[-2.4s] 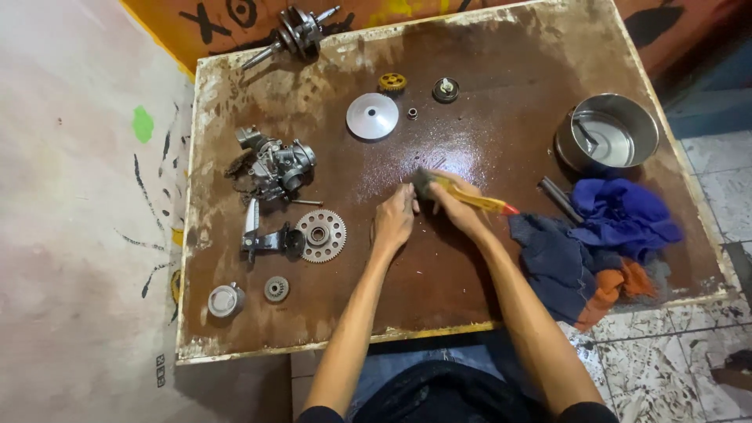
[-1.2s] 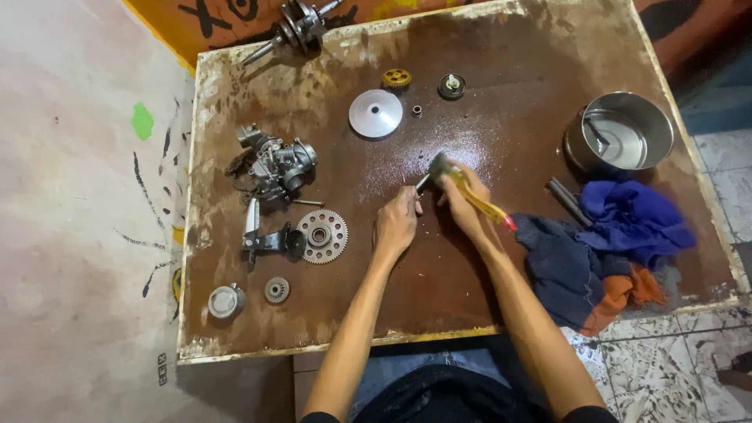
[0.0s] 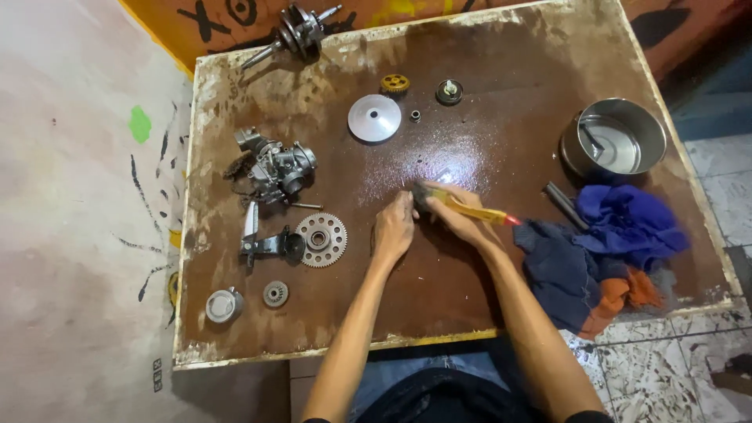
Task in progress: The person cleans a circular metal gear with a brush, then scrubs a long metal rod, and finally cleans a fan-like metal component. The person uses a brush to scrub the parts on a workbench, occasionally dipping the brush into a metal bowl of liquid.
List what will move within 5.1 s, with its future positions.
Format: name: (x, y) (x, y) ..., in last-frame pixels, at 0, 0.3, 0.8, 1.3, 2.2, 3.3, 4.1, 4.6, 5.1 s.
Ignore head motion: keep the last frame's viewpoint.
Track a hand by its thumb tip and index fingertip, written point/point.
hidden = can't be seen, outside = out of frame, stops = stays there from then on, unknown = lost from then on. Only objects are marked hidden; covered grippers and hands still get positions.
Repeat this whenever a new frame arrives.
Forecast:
yellow-handled brush with red tip: (463, 208) (465, 206) (468, 201) (475, 195) (466, 206) (464, 203) (470, 201) (477, 196) (472, 202)
left hand: (410, 196)/(412, 205) (409, 200)/(413, 199) (409, 195)/(409, 183) (406, 193)/(412, 197) (410, 193)/(409, 201) (409, 195)/(411, 189) (411, 194)/(411, 189) (411, 193)/(412, 201) (412, 193)/(412, 194)
right hand: (435, 191)/(434, 174) (437, 191)/(436, 175) (443, 185)/(444, 165) (446, 183)/(447, 163) (438, 190)/(438, 172) (442, 186)/(442, 168) (444, 183)/(445, 166) (445, 181)/(445, 175) (439, 188)/(440, 172)

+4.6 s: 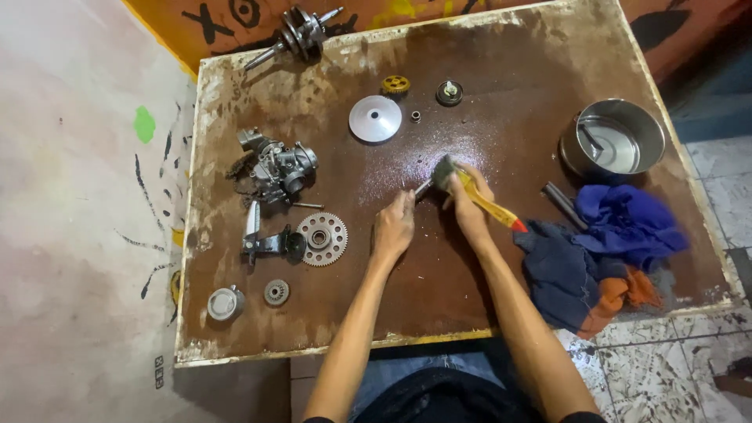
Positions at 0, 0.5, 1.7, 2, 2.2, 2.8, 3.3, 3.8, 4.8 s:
yellow-handled brush with red tip: (477, 197) (472, 203) (463, 208) (461, 209) (467, 204) (462, 205) stops
right hand: (445, 182)/(445, 176) (439, 189)/(440, 173) (436, 192)/(437, 177) (434, 193)/(435, 177) (436, 189)/(437, 175) (433, 191)/(434, 177) (428, 193)/(427, 180) (429, 196)/(425, 183) (429, 193)/(432, 175)

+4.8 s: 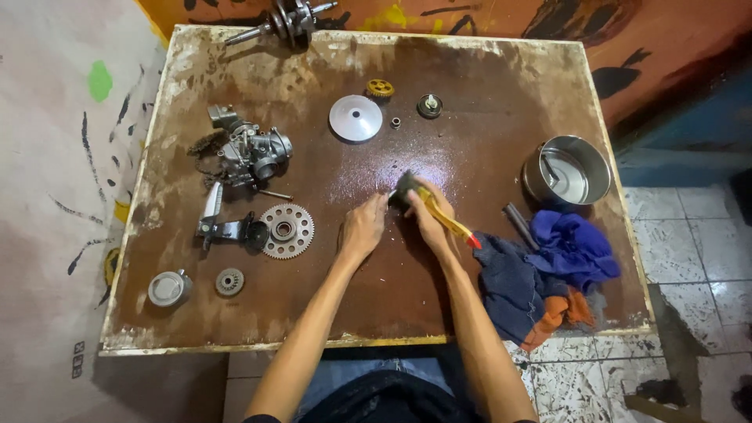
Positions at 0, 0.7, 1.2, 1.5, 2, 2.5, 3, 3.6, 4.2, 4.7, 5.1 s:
left hand: (383, 198)/(381, 207) (386, 199)/(387, 200) (387, 196)/(383, 207) (388, 196)/(389, 196) (383, 206)/(387, 205) (387, 201)/(386, 205) (390, 201)/(389, 208) (386, 197)/(387, 203) (384, 204)/(389, 193) (388, 202)/(390, 190) (387, 202)/(391, 207)

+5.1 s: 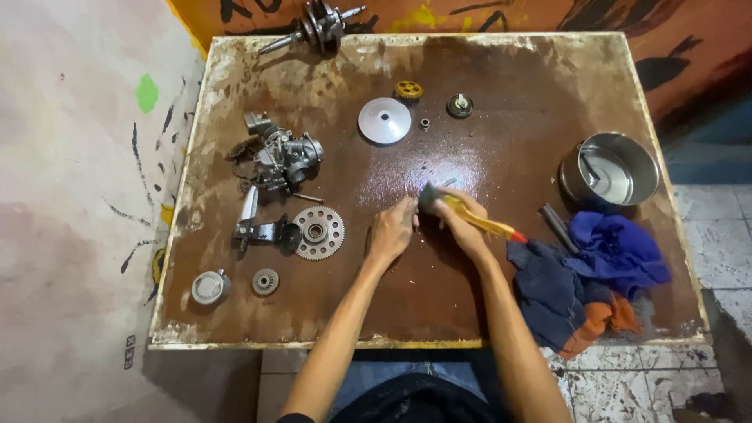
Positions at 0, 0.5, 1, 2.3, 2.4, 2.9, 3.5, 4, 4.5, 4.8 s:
yellow-handled brush with red tip: (470, 217) (478, 215) (478, 214) (470, 217) (481, 216) (500, 215) (656, 162) (460, 209) (457, 214) (468, 210)
long thin metal rod: (432, 194) (429, 198) (428, 199) (420, 201) (425, 200) (431, 200) (404, 186) (410, 192) (418, 188) (412, 201)
left hand: (412, 204)/(416, 210) (416, 202)/(413, 214) (417, 203)/(416, 214) (409, 199)/(411, 196) (413, 201)/(412, 197) (426, 207)/(432, 199) (400, 195)/(395, 176) (411, 194)/(409, 187) (407, 207)/(411, 187) (416, 202)/(415, 200)
right hand: (444, 200)/(445, 185) (450, 196)/(453, 182) (446, 196)/(447, 186) (451, 196)/(448, 188) (451, 195)/(450, 187) (473, 192)/(470, 185) (629, 165)/(631, 165) (429, 199)/(431, 186) (429, 202)/(429, 187) (435, 196)/(434, 185)

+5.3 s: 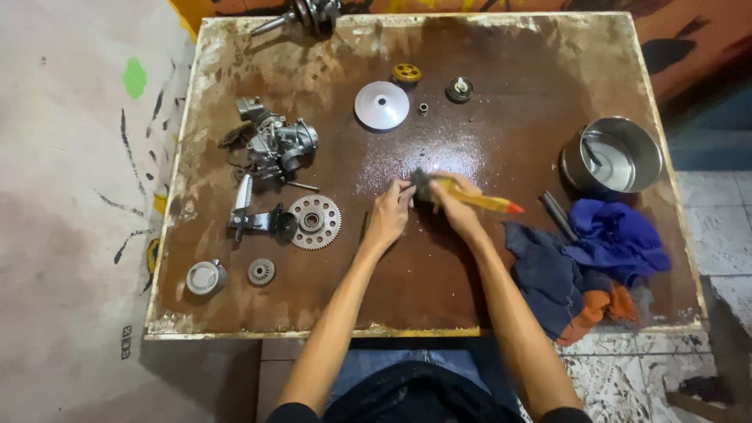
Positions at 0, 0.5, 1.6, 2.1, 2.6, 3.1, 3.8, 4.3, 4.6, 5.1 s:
left hand: (410, 189)/(410, 186) (407, 184)/(414, 192) (401, 202)/(408, 177) (410, 187)/(407, 188) (407, 187)/(410, 190) (410, 193)/(406, 185) (407, 183)/(407, 191) (401, 182)/(404, 211) stops
right hand: (433, 185)/(433, 174) (429, 191)/(430, 176) (441, 177)/(446, 159) (439, 181)/(442, 167) (435, 183)/(435, 169) (434, 183)/(436, 169) (427, 193)/(427, 177) stops

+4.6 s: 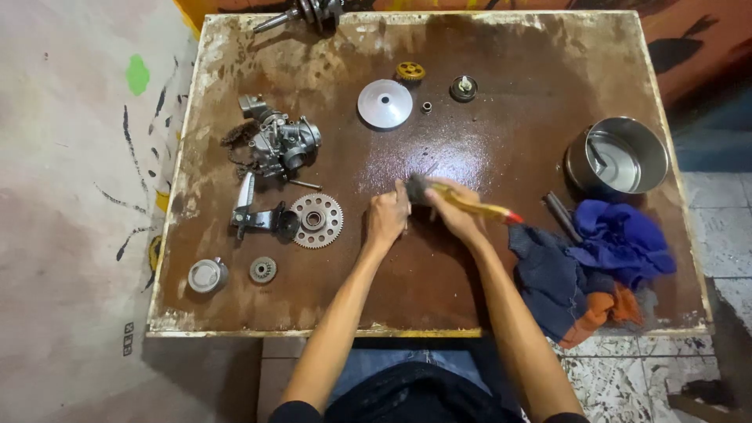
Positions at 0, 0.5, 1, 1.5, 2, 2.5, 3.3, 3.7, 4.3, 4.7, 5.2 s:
left hand: (400, 181)/(407, 212) (400, 183)/(408, 212) (404, 183)/(407, 209) (407, 183)/(411, 196) (413, 187)/(410, 198) (410, 194)/(407, 194) (411, 194)/(407, 191) (410, 192)/(406, 189) (412, 189)/(406, 193) (408, 186)/(409, 194) (399, 184)/(406, 215)
right hand: (429, 192)/(427, 179) (425, 195)/(425, 179) (428, 192)/(428, 177) (438, 182)/(443, 170) (442, 180)/(447, 170) (443, 177)/(447, 163) (446, 178)/(448, 167) (441, 181)/(442, 170) (448, 173)/(452, 162) (429, 192)/(430, 181) (432, 194)/(432, 183)

